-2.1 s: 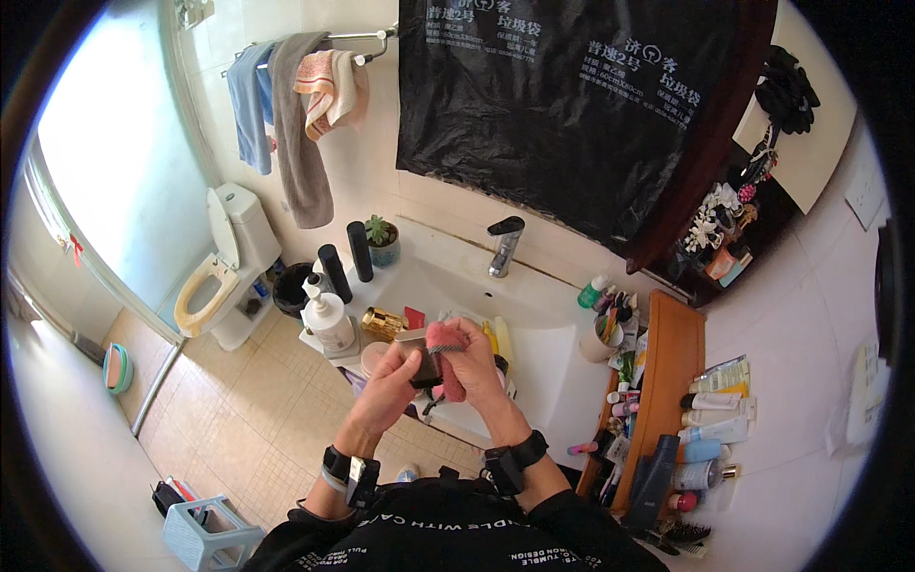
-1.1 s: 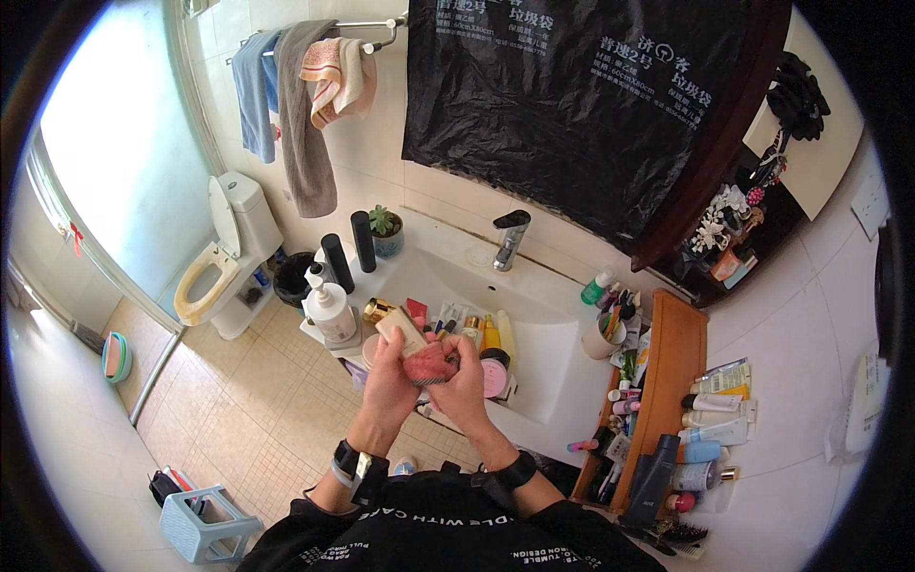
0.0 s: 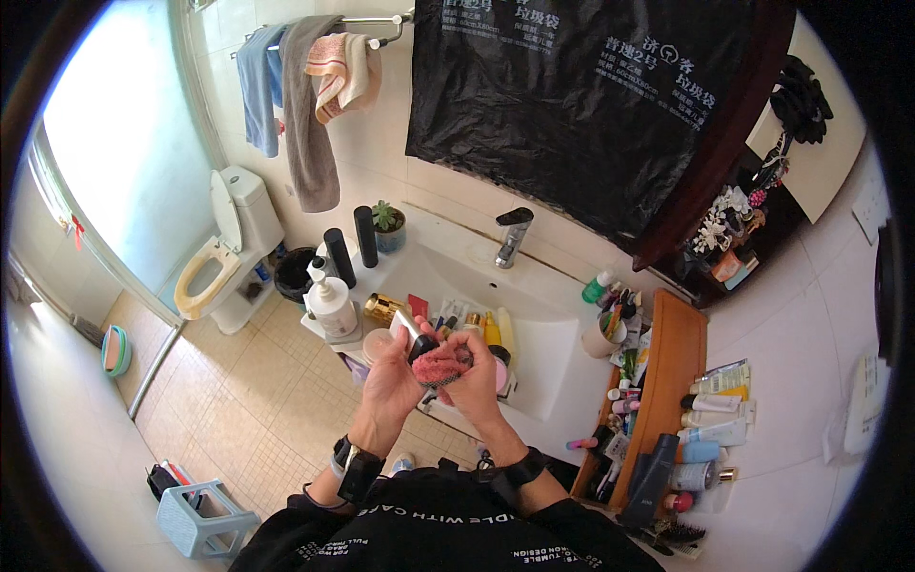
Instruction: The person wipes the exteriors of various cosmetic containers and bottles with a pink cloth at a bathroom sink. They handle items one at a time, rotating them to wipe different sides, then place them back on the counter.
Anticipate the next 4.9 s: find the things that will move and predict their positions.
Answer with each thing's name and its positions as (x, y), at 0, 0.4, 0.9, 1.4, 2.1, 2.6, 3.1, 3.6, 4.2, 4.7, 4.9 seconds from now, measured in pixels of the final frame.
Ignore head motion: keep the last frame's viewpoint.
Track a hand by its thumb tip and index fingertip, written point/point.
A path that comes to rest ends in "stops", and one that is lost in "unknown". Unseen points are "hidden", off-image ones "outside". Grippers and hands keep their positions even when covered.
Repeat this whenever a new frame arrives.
rectangular gold cosmetic case with dark end: (412, 335) (409, 340) (419, 362) (411, 362) (414, 332) (424, 354) (413, 339) (394, 335) (472, 382) (521, 388) (519, 391)
pink cloth with gray edge: (439, 366) (450, 365) (448, 355) (463, 356) (430, 358) (447, 325) (450, 354) (471, 379) (486, 432) (513, 445) (518, 443)
left hand: (396, 323)/(418, 314) (386, 321)/(420, 324) (406, 329)/(437, 344) (388, 328)/(427, 337) (392, 323)/(437, 321) (396, 324)/(435, 319) (383, 320)/(421, 311) (366, 327)/(393, 315) (448, 384)/(457, 377) (469, 380)/(484, 377) (472, 374)/(488, 370)
right hand: (425, 363)/(446, 352) (427, 360)/(447, 347) (429, 359)/(446, 345) (454, 341)/(462, 335) (423, 356)/(451, 343) (432, 330)/(456, 320) (437, 346)/(444, 341) (476, 347)/(467, 338) (491, 390)/(484, 400) (521, 397)/(527, 405) (517, 398)/(523, 406)

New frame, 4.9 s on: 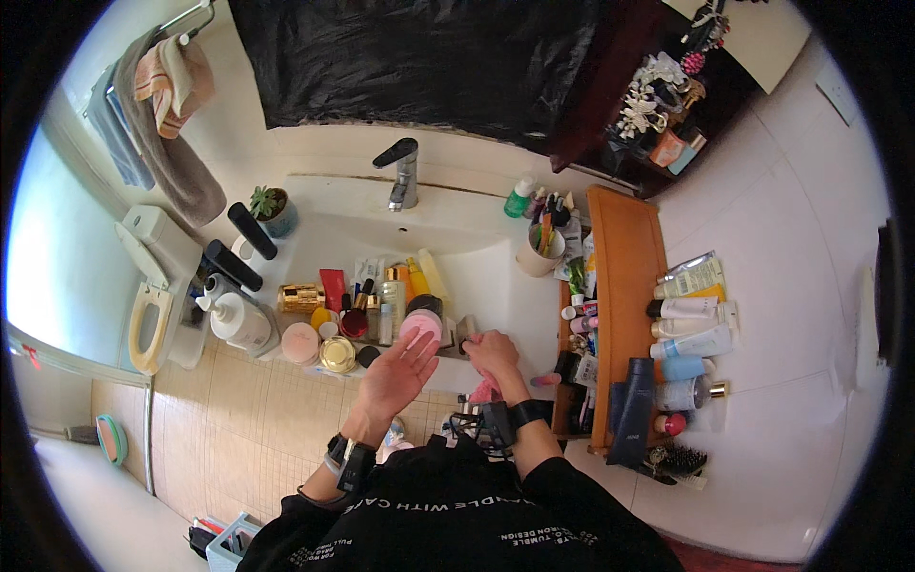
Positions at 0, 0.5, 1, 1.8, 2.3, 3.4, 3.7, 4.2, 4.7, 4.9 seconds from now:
pink cloth with gray edge: (483, 388) (487, 354) (497, 349) (508, 355) (499, 364) (352, 381) (346, 378) (357, 369) (453, 363) (462, 365)
green bottle with white pump top: (519, 197) (519, 197) (519, 197) (505, 208) (496, 214) (267, 350) (294, 361) (311, 340) (322, 316) (328, 314)
round jar with shiny gold lid: (336, 353) (336, 353) (336, 353) (336, 353) (336, 353) (332, 357) (332, 358) (345, 346) (464, 313) (470, 319)
round jar with peach lid: (299, 342) (299, 342) (299, 342) (299, 342) (299, 342) (299, 342) (306, 338) (312, 319) (318, 313) (320, 310)
left hand: (400, 340)/(418, 329) (441, 295)/(457, 288) (489, 223)/(485, 217) (513, 215)/(498, 200) (501, 214)/(485, 204) (298, 360)/(284, 343) (313, 382)/(294, 340) (327, 364)/(313, 321) (333, 341)/(318, 302) (338, 337)/(321, 299)
right hand: (466, 341)/(477, 346) (509, 310)/(494, 314) (527, 320)/(520, 324) (536, 332)/(529, 333) (527, 333)/(522, 335) (339, 388)/(343, 340) (336, 384)/(341, 340) (343, 370)/(356, 331) (450, 319)/(478, 302) (459, 330)/(480, 315)

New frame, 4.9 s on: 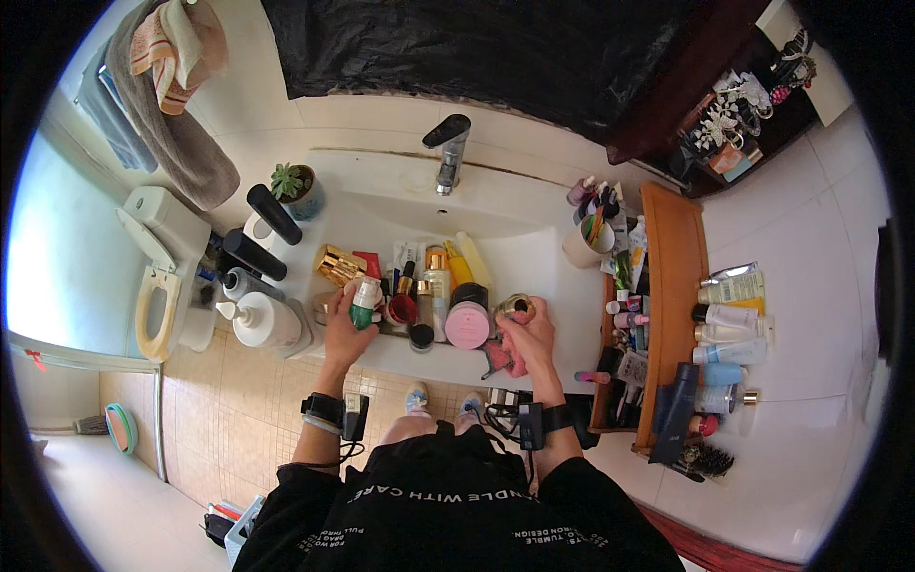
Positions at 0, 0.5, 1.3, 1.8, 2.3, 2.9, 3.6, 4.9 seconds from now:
pink cloth with gray edge: (502, 356) (513, 363) (497, 288) (524, 307) (530, 325) (534, 331) (531, 329) (517, 352)
green bottle with white pump top: (363, 305) (349, 307) (469, 336) (473, 326) (478, 341) (491, 339) (493, 333) (475, 347)
left hand: (372, 328)/(352, 286) (375, 324)/(360, 308) (457, 305)/(465, 288) (492, 324)/(486, 285) (495, 336)/(495, 296) (506, 350)/(506, 310) (511, 337)/(502, 301) (479, 312)/(491, 301)
right hand: (501, 320)/(521, 303) (498, 332)/(523, 304) (484, 289)/(488, 281) (495, 320)/(506, 284) (506, 324)/(505, 299) (527, 296)/(510, 285) (546, 287)/(531, 281) (508, 322)/(511, 276)

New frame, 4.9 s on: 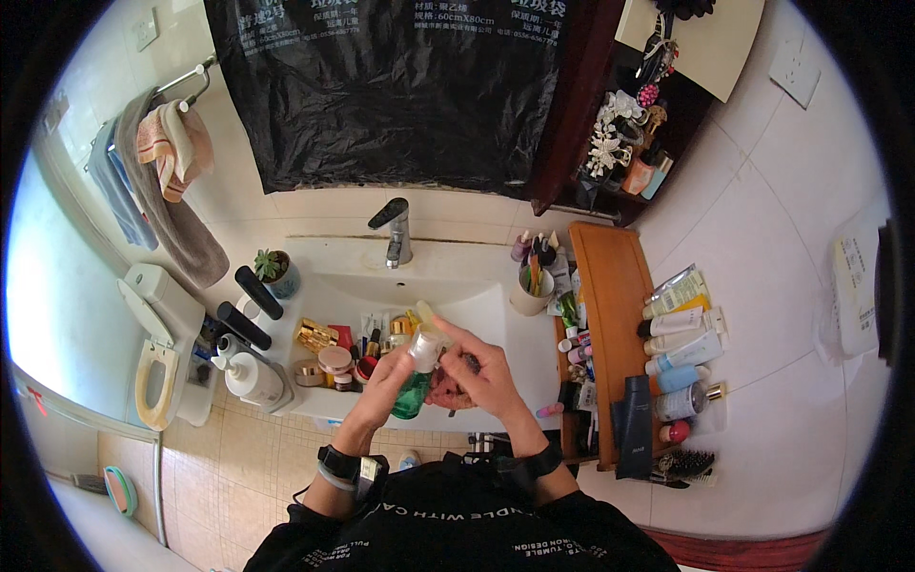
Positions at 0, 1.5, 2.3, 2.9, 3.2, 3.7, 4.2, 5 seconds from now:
pink cloth with gray edge: (452, 385) (442, 338) (429, 332) (423, 349) (424, 367) (429, 361) (459, 344) (429, 347)
green bottle with white pump top: (415, 383) (413, 358) (412, 373) (401, 347) (382, 330) (386, 338) (394, 342) (407, 367)
left hand: (415, 354)/(432, 349) (396, 332)/(408, 310) (380, 338)/(408, 302) (357, 308)/(410, 306) (341, 304)/(389, 299) (352, 308)/(382, 311) (360, 312)/(391, 313) (377, 323)/(405, 317)
right hand: (439, 360)/(438, 323) (435, 345)/(441, 331) (424, 355)/(424, 338) (422, 370)/(420, 354) (420, 385)/(421, 373) (419, 360)/(429, 356) (439, 348)/(446, 341) (412, 347)/(412, 327)

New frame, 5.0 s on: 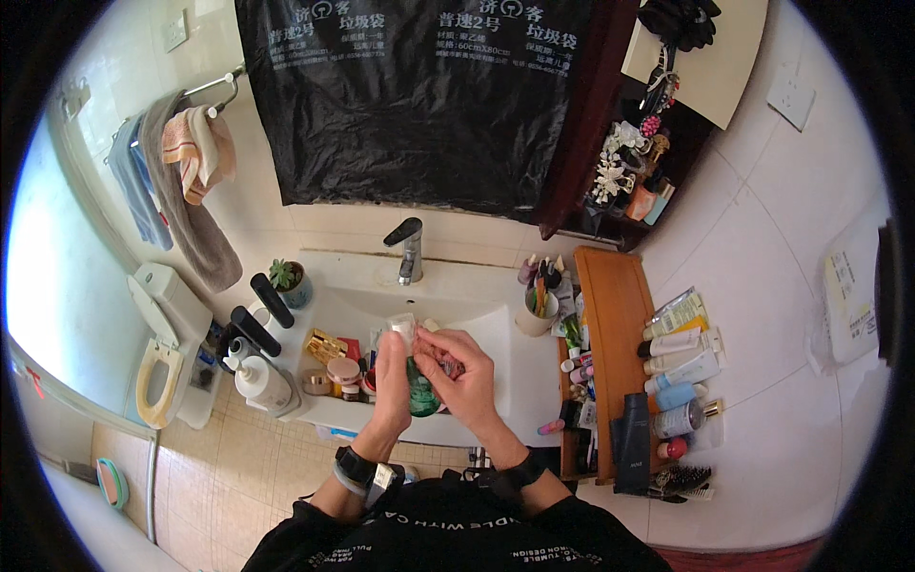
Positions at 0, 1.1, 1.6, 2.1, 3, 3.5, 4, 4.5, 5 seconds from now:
pink cloth with gray edge: (439, 359) (432, 369) (471, 383) (469, 388) (514, 383) (527, 388) (522, 397) (525, 406) (515, 399)
green bottle with white pump top: (416, 378) (393, 359) (344, 346) (355, 344) (380, 326) stops
small purple dropper bottle: (526, 270) (526, 270) (526, 270) (526, 270) (526, 270) (526, 270) (517, 267) (505, 258) (475, 335)
left hand: (389, 335)/(416, 331) (353, 315)/(393, 309) (341, 331)/(328, 326) (366, 347)/(352, 336) (476, 301)/(478, 296) (516, 281)/(513, 263) (518, 285)/(516, 267) (516, 273)/(505, 256) (480, 346)/(475, 327)
right hand: (423, 359)/(424, 339) (427, 376)/(429, 366) (485, 347)/(482, 343) (482, 357)/(479, 352) (539, 359)/(527, 352) (553, 370)/(541, 359) (549, 383)/(538, 371) (559, 381)/(541, 372) (552, 375)/(527, 362)

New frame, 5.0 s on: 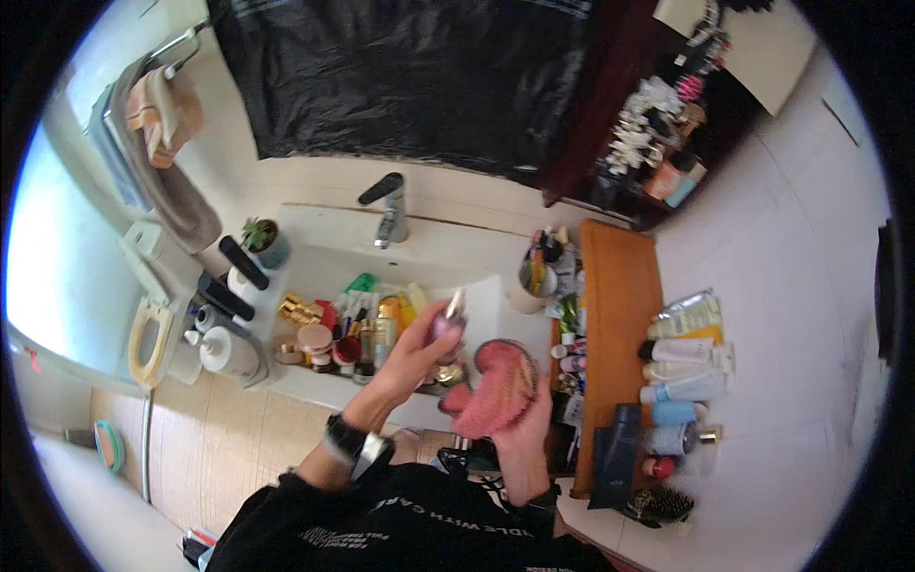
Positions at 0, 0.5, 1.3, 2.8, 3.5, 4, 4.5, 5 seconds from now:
pink cloth with gray edge: (493, 390) (474, 403) (470, 411) (460, 396) (465, 368) (461, 400) (459, 357) (438, 367)
small purple dropper bottle: (446, 322) (466, 373) (449, 399) (456, 362) (460, 346) (459, 362) (435, 351) (413, 325)
left hand: (456, 330)/(455, 304) (459, 385)/(464, 337) (455, 373)/(481, 333) (456, 373)/(458, 303) (455, 353)/(464, 298) (464, 359)/(468, 316) (432, 314)/(462, 330) (395, 292)/(432, 308)
right hand: (538, 368)/(512, 349) (481, 361)/(475, 342) (497, 378)/(482, 356) (472, 355)/(471, 333) (458, 348)/(464, 338) (486, 346)/(467, 336) (446, 349)/(451, 330) (435, 357)/(436, 349)

